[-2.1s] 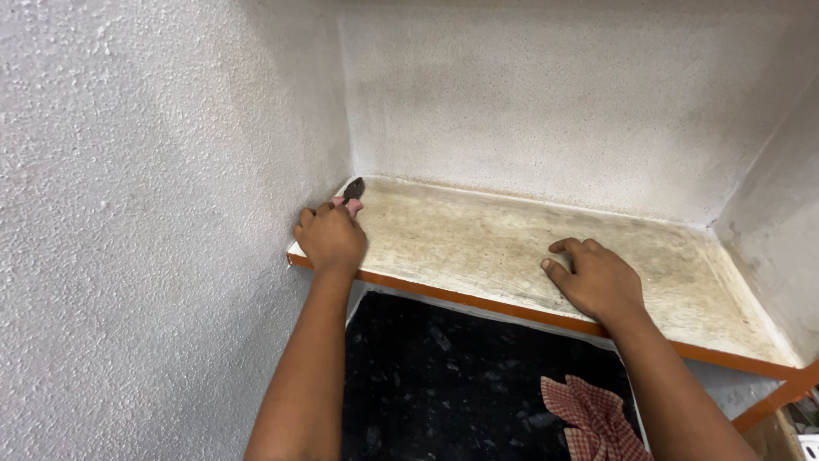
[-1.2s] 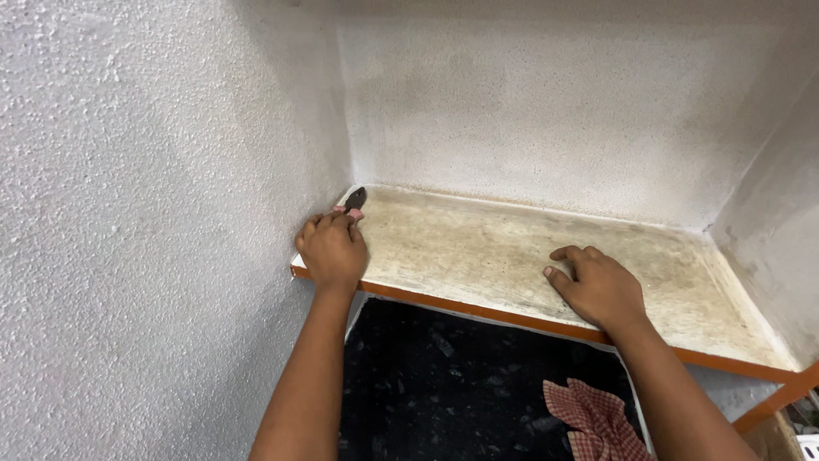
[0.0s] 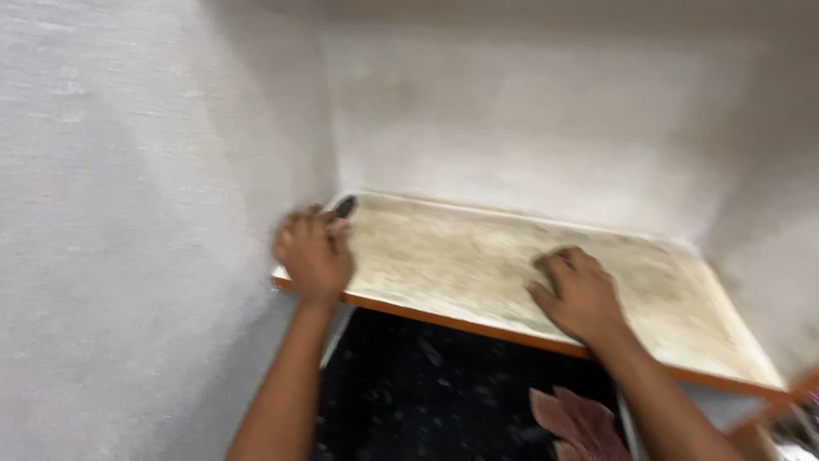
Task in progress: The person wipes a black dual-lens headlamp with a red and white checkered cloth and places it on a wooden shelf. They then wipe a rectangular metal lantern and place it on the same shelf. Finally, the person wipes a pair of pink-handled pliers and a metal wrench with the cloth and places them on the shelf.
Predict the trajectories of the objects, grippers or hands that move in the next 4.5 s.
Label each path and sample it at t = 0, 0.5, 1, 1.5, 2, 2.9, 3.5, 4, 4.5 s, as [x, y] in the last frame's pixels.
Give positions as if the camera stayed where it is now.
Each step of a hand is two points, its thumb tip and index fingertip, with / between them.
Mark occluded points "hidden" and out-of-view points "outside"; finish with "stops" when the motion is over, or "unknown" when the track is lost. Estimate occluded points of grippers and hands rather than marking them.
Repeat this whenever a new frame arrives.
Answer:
large open-ended metal wrench: hidden [798, 434] [798, 434] [798, 434] [798, 434] [798, 434] [818, 442] outside outside
left hand: [338, 234]/[330, 215] [570, 379]/[564, 323] [789, 455]/[799, 390] [765, 411]/[788, 383] [766, 411]/[787, 383] [766, 411]/[790, 384] [763, 409]/[787, 384] [764, 409]/[794, 385] [777, 427]/[793, 387]
right hand: [531, 286]/[539, 262] [583, 362]/[585, 320] outside outside outside outside outside outside outside

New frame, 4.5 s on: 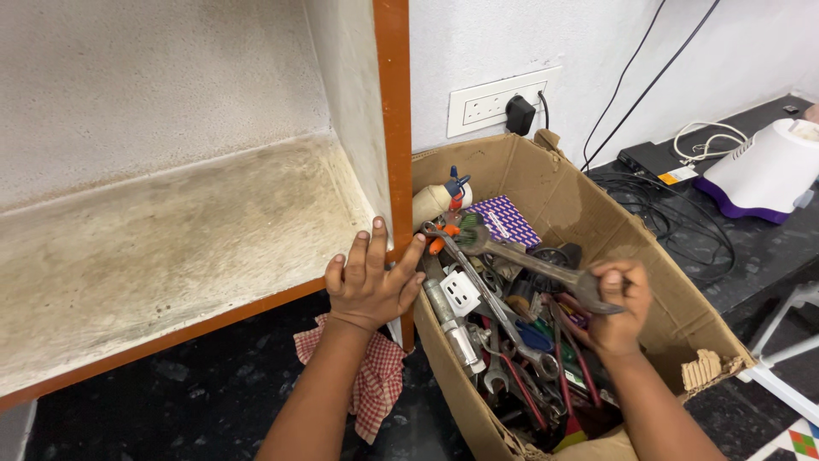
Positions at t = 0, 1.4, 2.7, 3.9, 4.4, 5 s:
large open-ended metal wrench: [536, 265] [324, 383] [255, 390] [251, 385] [247, 385] [245, 383]
red and white checkered cloth: [363, 373] [363, 373] [363, 373] [346, 340] [310, 344] [252, 400]
left hand: [421, 270]/[419, 231] [188, 448]/[125, 383] [198, 431]/[164, 404] [191, 433]/[162, 405] [189, 435]/[136, 407] [186, 440]/[136, 408]
right hand: [612, 273]/[602, 273] [398, 375]/[396, 351] [299, 373]/[295, 346] [311, 359]/[308, 329] [300, 338]/[286, 320] [224, 419]/[204, 411]

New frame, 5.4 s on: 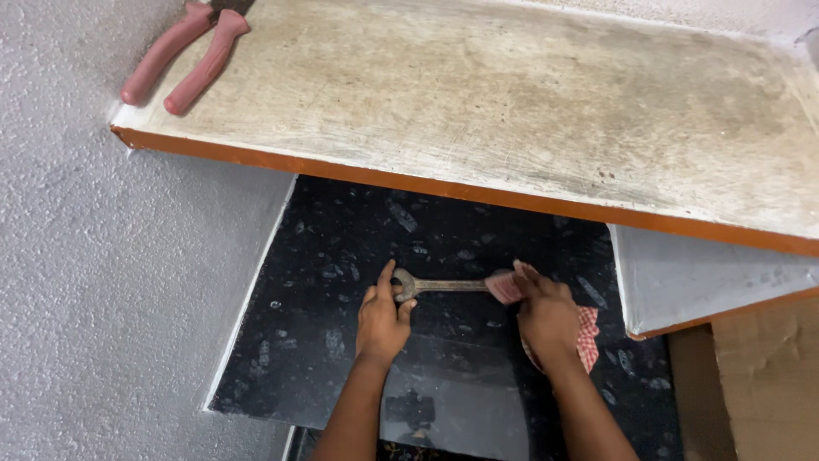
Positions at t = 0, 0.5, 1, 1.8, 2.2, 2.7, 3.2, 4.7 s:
large open-ended metal wrench: [456, 286] [459, 283] [459, 282] [471, 284] [466, 285] [499, 294] [491, 297] [482, 297]
red and white checkered cloth: [550, 318] [448, 328] [529, 325] [451, 324] [523, 327] [520, 334] [484, 342] [569, 335]
left hand: [412, 303]/[389, 260] [407, 309]/[387, 256] [403, 302]/[394, 261] [405, 307]/[390, 259] [408, 304]/[396, 266] [446, 320]/[428, 266] [438, 321]/[430, 283] [443, 321]/[428, 282]
right hand: [528, 301]/[514, 271] [414, 314]/[404, 299] [509, 302]/[499, 281] [408, 305]/[404, 282] [492, 289]/[487, 278] [488, 299]/[482, 286] [448, 309]/[444, 302] [553, 295]/[555, 278]

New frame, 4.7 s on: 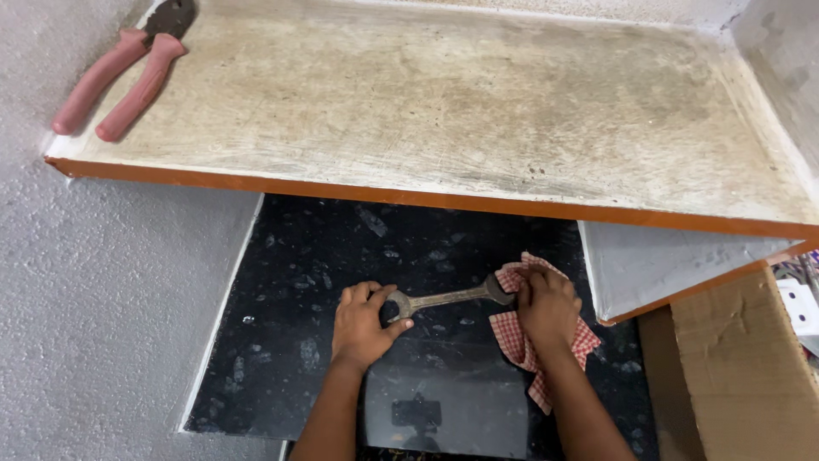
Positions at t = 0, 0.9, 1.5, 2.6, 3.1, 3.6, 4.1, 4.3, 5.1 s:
large open-ended metal wrench: [449, 297] [450, 293] [448, 294] [448, 286] [453, 285] [447, 284] stops
red and white checkered cloth: [543, 325] [543, 323] [541, 324] [477, 334] [438, 334] [468, 333] [533, 319] [479, 335] [508, 315]
right hand: [519, 288]/[520, 271] [499, 300]/[502, 279] [505, 280]/[504, 277] [466, 300]/[464, 287] [402, 306]/[394, 291] [440, 306]/[424, 293] [528, 279]/[522, 260] [462, 304]/[446, 285] [485, 271]/[483, 254]

